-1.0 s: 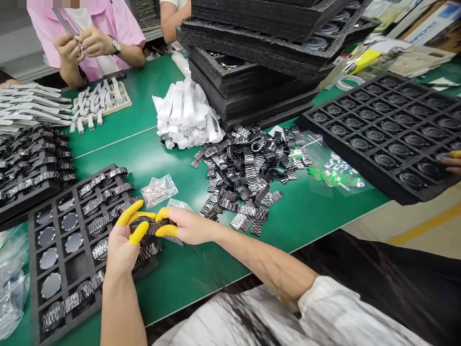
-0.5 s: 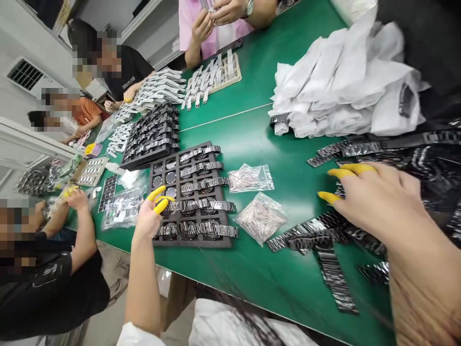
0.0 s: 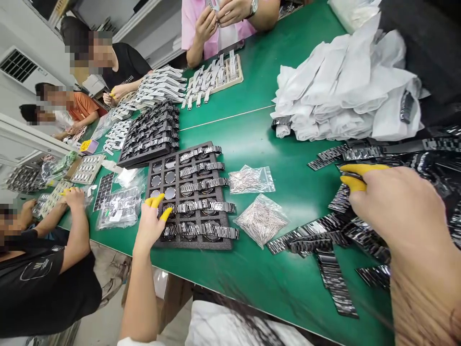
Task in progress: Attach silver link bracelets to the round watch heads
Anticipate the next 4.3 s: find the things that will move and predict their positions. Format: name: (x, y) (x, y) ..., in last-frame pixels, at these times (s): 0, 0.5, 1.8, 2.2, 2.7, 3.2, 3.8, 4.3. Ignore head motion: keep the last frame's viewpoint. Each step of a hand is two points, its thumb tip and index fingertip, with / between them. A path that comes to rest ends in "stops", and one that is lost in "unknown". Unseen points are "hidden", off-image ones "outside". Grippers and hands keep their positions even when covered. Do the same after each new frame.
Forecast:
metal link bracelet: (354, 176) (306, 201) (226, 227) (246, 216) (259, 219) (254, 219) (259, 236) (301, 216)
left hand: (170, 208)/(167, 196) (238, 223)/(235, 195) (240, 235)/(242, 233) (260, 197)/(261, 206) (274, 207)/(269, 214) (260, 197)/(265, 210) (278, 231)/(287, 231) (154, 217)/(155, 216)
right hand: (353, 186)/(347, 186) (324, 198)/(319, 187) (274, 208)/(281, 212) (274, 201)/(279, 205) (274, 207)/(267, 208) (279, 200)/(272, 198) (287, 225)/(282, 224) (309, 205)/(304, 214)

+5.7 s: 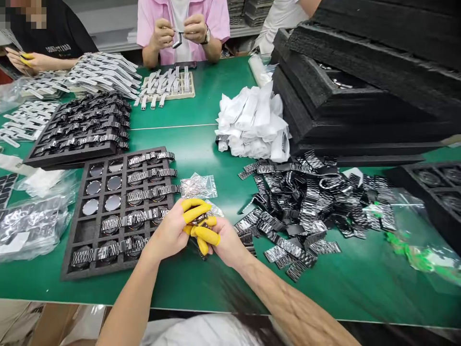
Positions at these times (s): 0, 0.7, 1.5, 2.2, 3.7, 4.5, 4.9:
metal link bracelet: (201, 240) (201, 242) (183, 218) (179, 200) (207, 209) (206, 211) (196, 226)
round watch head: (197, 217) (193, 215) (151, 202) (164, 200) (191, 218) (189, 219) (179, 210)
left hand: (192, 221)/(211, 209) (191, 222)/(210, 208) (169, 203)/(160, 198) (183, 197)/(179, 195) (208, 223)/(208, 201) (212, 226)/(212, 209) (194, 211)/(196, 197)
right hand: (192, 230)/(198, 238) (202, 216)/(201, 226) (185, 244)/(188, 240) (210, 206)/(212, 201) (212, 212)/(209, 210) (210, 211)/(210, 201) (223, 207)/(217, 215)

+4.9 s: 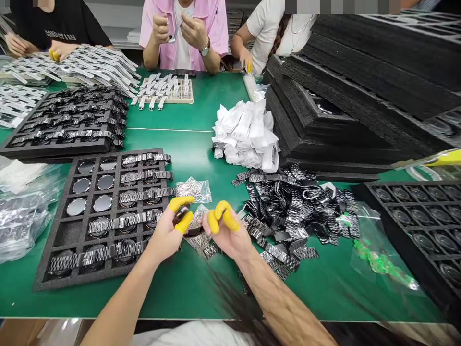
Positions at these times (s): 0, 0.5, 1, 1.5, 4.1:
metal link bracelet: (193, 231) (200, 241) (204, 244) (204, 243) (85, 231)
round watch head: (181, 213) (194, 220) (192, 214) (193, 220) (61, 239)
left hand: (192, 215)/(194, 201) (179, 228)/(205, 211) (190, 226)/(207, 208) (197, 226)/(209, 215) (67, 238)/(69, 229)
right hand: (223, 212)/(216, 219) (194, 231)/(195, 237) (202, 217)/(199, 226) (199, 220)/(200, 228) unknown

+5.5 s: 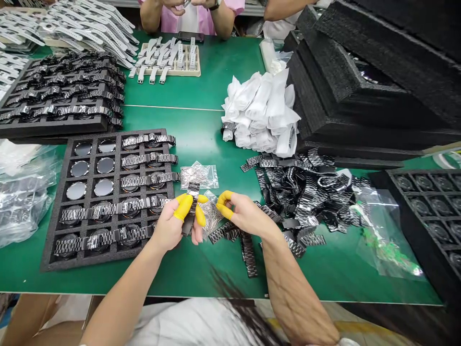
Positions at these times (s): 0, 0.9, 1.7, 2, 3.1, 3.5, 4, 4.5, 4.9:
metal link bracelet: (190, 210) (203, 222) (199, 228) (200, 231) (229, 227) (209, 233) (206, 235) stops
round watch head: (104, 187) (104, 187) (104, 187) (104, 187) (94, 173) (202, 202) (203, 208) stops
left hand: (193, 196)/(207, 205) (208, 205)/(216, 203) (205, 208)/(221, 210) (206, 214)/(223, 226) (108, 171)/(97, 170) (194, 208)/(215, 194) (188, 213)/(216, 198) (205, 216)/(221, 203) (206, 217)/(221, 206)
right hand: (217, 206)/(220, 210) (225, 207)/(223, 209) (214, 215)/(214, 207) (211, 224)/(208, 208) (230, 210)/(221, 219) (211, 213)/(204, 219) (203, 214)/(205, 228) (210, 208)/(207, 218) (209, 209)/(207, 219)

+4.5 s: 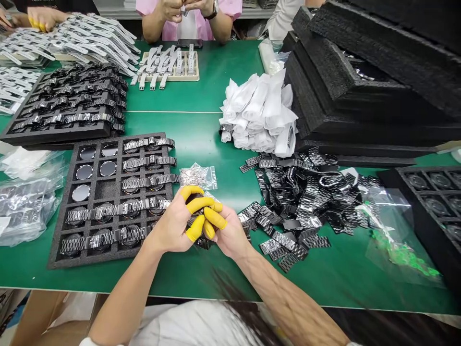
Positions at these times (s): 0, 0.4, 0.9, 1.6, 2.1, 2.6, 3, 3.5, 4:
metal link bracelet: (202, 236) (201, 238) (200, 239) (172, 213) (187, 195) (177, 188) (209, 201) (208, 201) (205, 215)
round watch head: (197, 209) (195, 208) (195, 208) (135, 186) (173, 195) (165, 191) (196, 211) (196, 211) (194, 217)
left hand: (201, 216)/(216, 204) (202, 217)/(216, 206) (202, 218)/(216, 206) (155, 186)/(143, 182) (193, 195)/(187, 189) (186, 192)/(183, 185) (207, 215)/(209, 192) (207, 215)/(209, 193) (212, 219)/(212, 208)
right hand: (205, 208)/(203, 218) (203, 209)/(203, 219) (204, 209)/(205, 219) (187, 234)/(189, 234) (219, 196)/(216, 190) (217, 198)/(219, 201) (222, 202)/(224, 200) (216, 204)/(215, 203) (219, 211)/(215, 207)

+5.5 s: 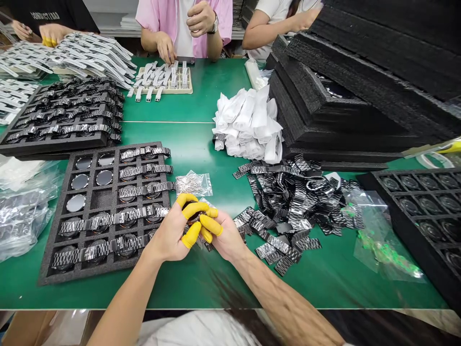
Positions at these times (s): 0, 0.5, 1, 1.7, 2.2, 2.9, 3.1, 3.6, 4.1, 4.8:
metal link bracelet: (202, 238) (202, 239) (203, 237) (196, 217) (162, 211) (122, 188) stops
round watch head: (193, 216) (194, 215) (194, 224) (223, 228) (156, 207) (104, 195) stops
metal link bracelet: hidden hidden hidden hidden hidden (220, 236) (223, 236) (238, 232) (217, 228) (198, 267)
left hand: (200, 224)/(213, 209) (202, 225)/(213, 207) (190, 214)/(205, 206) (183, 222)/(185, 209) (150, 201)/(143, 187) (103, 193)/(99, 191) (104, 194)/(102, 188) (102, 200)/(102, 191) (215, 238)/(218, 232) (217, 288)/(215, 274)
right hand: (200, 215)/(202, 226) (201, 215)/(202, 224) (213, 206)/(205, 214) (225, 221)/(207, 224) (201, 221)/(196, 205) (227, 238)/(229, 233) (231, 240)/(228, 236) (239, 239)/(244, 240) (224, 224)/(221, 217) (209, 210)/(208, 212)

